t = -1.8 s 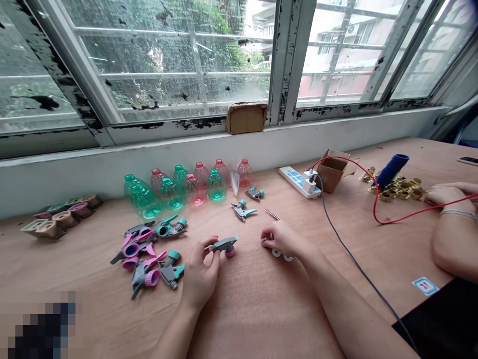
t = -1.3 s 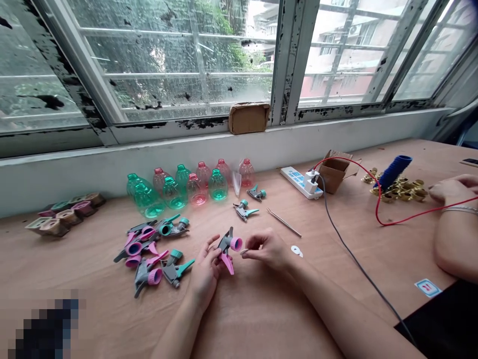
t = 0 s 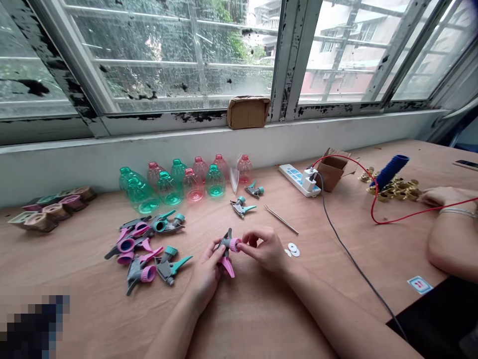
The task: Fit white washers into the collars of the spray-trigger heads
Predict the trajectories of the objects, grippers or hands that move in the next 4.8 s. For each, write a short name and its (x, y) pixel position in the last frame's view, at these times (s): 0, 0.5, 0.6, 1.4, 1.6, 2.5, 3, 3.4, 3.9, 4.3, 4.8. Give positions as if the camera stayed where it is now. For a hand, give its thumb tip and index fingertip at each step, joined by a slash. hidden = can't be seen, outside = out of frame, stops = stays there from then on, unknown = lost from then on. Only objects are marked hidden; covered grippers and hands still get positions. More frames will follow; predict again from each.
pink and grey spray-trigger head: (228, 247) (228, 247) (227, 245) (264, 197) (260, 204) stops
teal and grey spray-trigger head: (170, 265) (170, 265) (170, 265) (170, 265) (177, 261) (218, 257) (216, 258) (219, 258) (229, 261) (229, 263) (228, 259)
white washer: (264, 238) (264, 238) (264, 238) (264, 238) (264, 238) (244, 247) (234, 252) (234, 249) (233, 256) (234, 258) (233, 253)
left hand: (228, 246)/(228, 241) (229, 245)/(227, 239) (228, 245)/(225, 238) (213, 247)/(209, 241) (220, 249)/(219, 243) (229, 254)/(230, 245) (227, 253)/(230, 254) (219, 257)/(228, 246) (235, 259)/(240, 248) stops
right hand: (236, 246)/(242, 247) (237, 246)/(235, 245) (236, 249)/(236, 239) (266, 197)/(271, 195) (268, 201)/(272, 195) (241, 251)/(242, 254) (236, 253)/(235, 259) (236, 250)/(232, 253) (233, 259)/(234, 251) (233, 256)/(235, 254) (235, 253)/(234, 253)

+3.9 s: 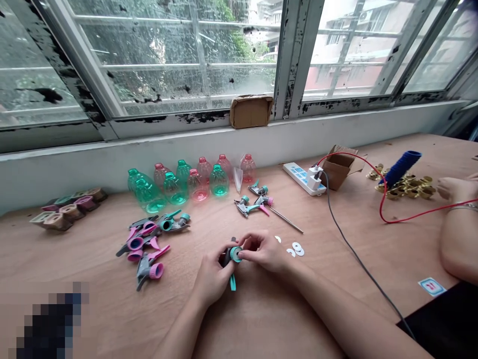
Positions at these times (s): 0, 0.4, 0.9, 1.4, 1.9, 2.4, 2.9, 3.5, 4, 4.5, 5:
teal and grey spray-trigger head: (232, 259) (233, 261) (232, 257) (232, 257) (243, 225) (273, 219) stops
teal and grey spray-trigger head: (179, 222) (179, 222) (179, 222) (179, 222) (179, 222) (179, 222) (179, 222) (179, 222) (198, 231) (204, 234) (227, 238)
left hand: (239, 258)/(243, 246) (238, 259)/(244, 247) (239, 256)/(242, 245) (236, 255)/(238, 243) (228, 241)/(217, 220) (230, 243)/(225, 231) (231, 246)/(228, 235) (224, 244)/(221, 233) (208, 239)/(198, 227) (210, 241)/(207, 233) (227, 248)/(229, 237)
right hand: (237, 257)/(237, 249) (236, 255)/(238, 252) (238, 251)/(237, 252) (238, 255)/(233, 247) (248, 226)/(247, 216) (272, 198)/(278, 191) (286, 217)/(286, 217) (270, 240)/(273, 239) (275, 237)/(273, 239) (282, 237)/(274, 239) (280, 241)/(276, 240)

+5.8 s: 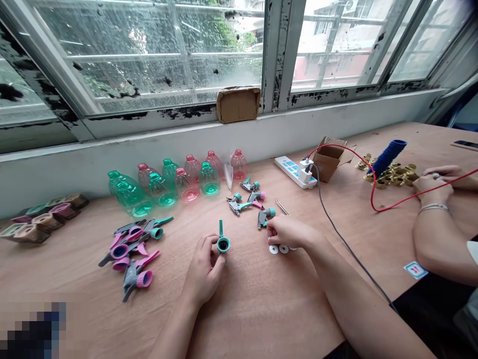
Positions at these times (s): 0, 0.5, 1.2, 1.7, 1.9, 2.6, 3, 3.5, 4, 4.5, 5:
teal and grey spray-trigger head: (222, 242) (223, 243) (223, 241) (224, 241) (224, 242) (226, 243) (229, 245) (231, 248) (230, 250) (228, 250) (225, 250)
white washer: (270, 237) (271, 240) (271, 242) (271, 242) (271, 243) (254, 236) (233, 250) (232, 254) (231, 255) hidden hidden
left hand: (223, 252)/(225, 245) (224, 253)/(225, 247) (226, 250)/(225, 245) (227, 251)/(226, 246) (227, 250)/(227, 245) (227, 251)/(229, 245) (229, 255)/(233, 248) (230, 258)/(236, 246) (230, 259)/(237, 248) (228, 259)/(234, 252) (226, 258)/(231, 254)
right hand: (273, 242)/(274, 242) (277, 242)/(271, 240) (276, 244)/(273, 241) (277, 245)/(276, 241) (277, 245)/(276, 242) (255, 239)/(254, 239) (233, 250)/(232, 248) (231, 252)/(229, 251) (234, 256)/(231, 257) stops

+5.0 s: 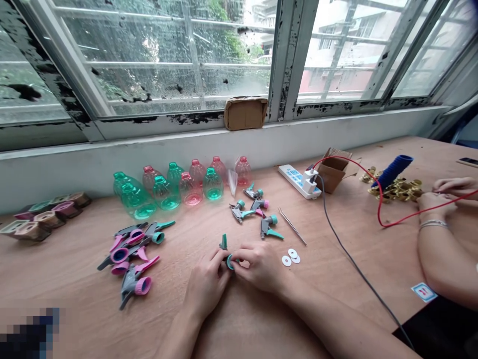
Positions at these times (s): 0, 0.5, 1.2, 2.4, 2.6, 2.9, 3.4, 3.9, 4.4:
teal and grey spray-trigger head: (228, 257) (228, 256) (228, 256) (251, 229) stops
pink and grey spray-trigger head: (135, 283) (135, 283) (135, 283) (135, 283) (135, 283) (135, 283) (138, 284) (140, 285) (215, 249)
white washer: (275, 264) (275, 264) (275, 264) (275, 264) (275, 264) (275, 264) (274, 266) (272, 267) (268, 276)
left hand: (229, 266)/(234, 262) (229, 267)/(235, 262) (229, 266)/(234, 258) (227, 263)/(229, 255) (201, 250)/(198, 243) (191, 252)/(183, 244) (196, 254)/(188, 249) (197, 255)/(190, 249) (213, 252)/(207, 239)
right hand: (235, 262)/(232, 263) (235, 260)/(234, 265) (230, 269)/(226, 252) (251, 235)/(254, 236) (251, 236)/(256, 241) (249, 240)/(256, 246) (276, 270)/(271, 263) (280, 272)/(276, 268) (275, 279)/(271, 273)

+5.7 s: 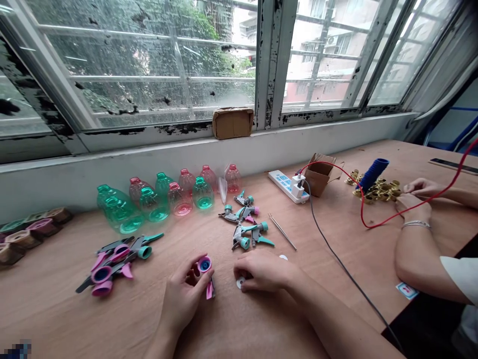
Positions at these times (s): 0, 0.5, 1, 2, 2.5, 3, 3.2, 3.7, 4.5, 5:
pink and grey spray-trigger head: (205, 271) (218, 283) (222, 289) (216, 286) (217, 284) (217, 284) (217, 283) (217, 284) (219, 278) (257, 220)
white washer: (240, 283) (229, 269) (224, 281) hidden hidden hidden hidden hidden (220, 274) hidden
left hand: (211, 269)/(207, 258) (223, 282)/(224, 268) (228, 291)/(230, 275) (221, 284)/(225, 268) (220, 281)/(225, 267) (219, 281)/(224, 269) (219, 280)/(225, 267) (218, 280)/(226, 267) (218, 281)/(222, 267) (166, 262)/(153, 256)
right hand: (244, 291)/(239, 282) (229, 273)/(233, 267) (222, 284)/(226, 271) (225, 280)/(219, 280) (224, 277)/(218, 279) (225, 276)/(218, 276) (224, 277)/(218, 276) (226, 276)/(217, 275) (223, 284)/(217, 268) (257, 220)/(259, 213)

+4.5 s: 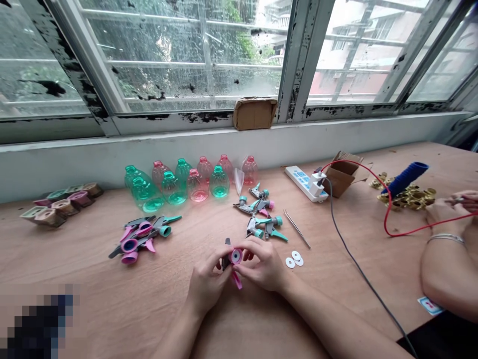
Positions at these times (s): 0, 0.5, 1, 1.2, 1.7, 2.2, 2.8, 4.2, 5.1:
pink and grey spray-trigger head: (234, 260) (272, 211) (263, 218) stops
teal and grey spray-trigger head: (162, 226) (162, 226) (165, 224) (177, 227) (202, 236) (206, 235) (224, 254) (228, 257) (227, 258)
white washer: (290, 262) (290, 262) (290, 262) (290, 262) (288, 265) (259, 285) (238, 254) hidden (234, 261)
left hand: (232, 263)/(236, 251) (184, 240)/(172, 233) (186, 237)/(173, 227) (191, 239)/(175, 224) (207, 244)/(208, 234) (210, 243)/(209, 232) (225, 262)/(231, 250) (230, 264)/(236, 254) (230, 267)/(239, 255)
right hand: (237, 267)/(232, 251) (273, 211)/(275, 204) (281, 231)/(294, 241) (295, 257)/(293, 251) (298, 266)/(290, 257) (261, 290)/(255, 285) (235, 259)/(237, 253) (232, 261)/(231, 263) (238, 262)/(232, 262)

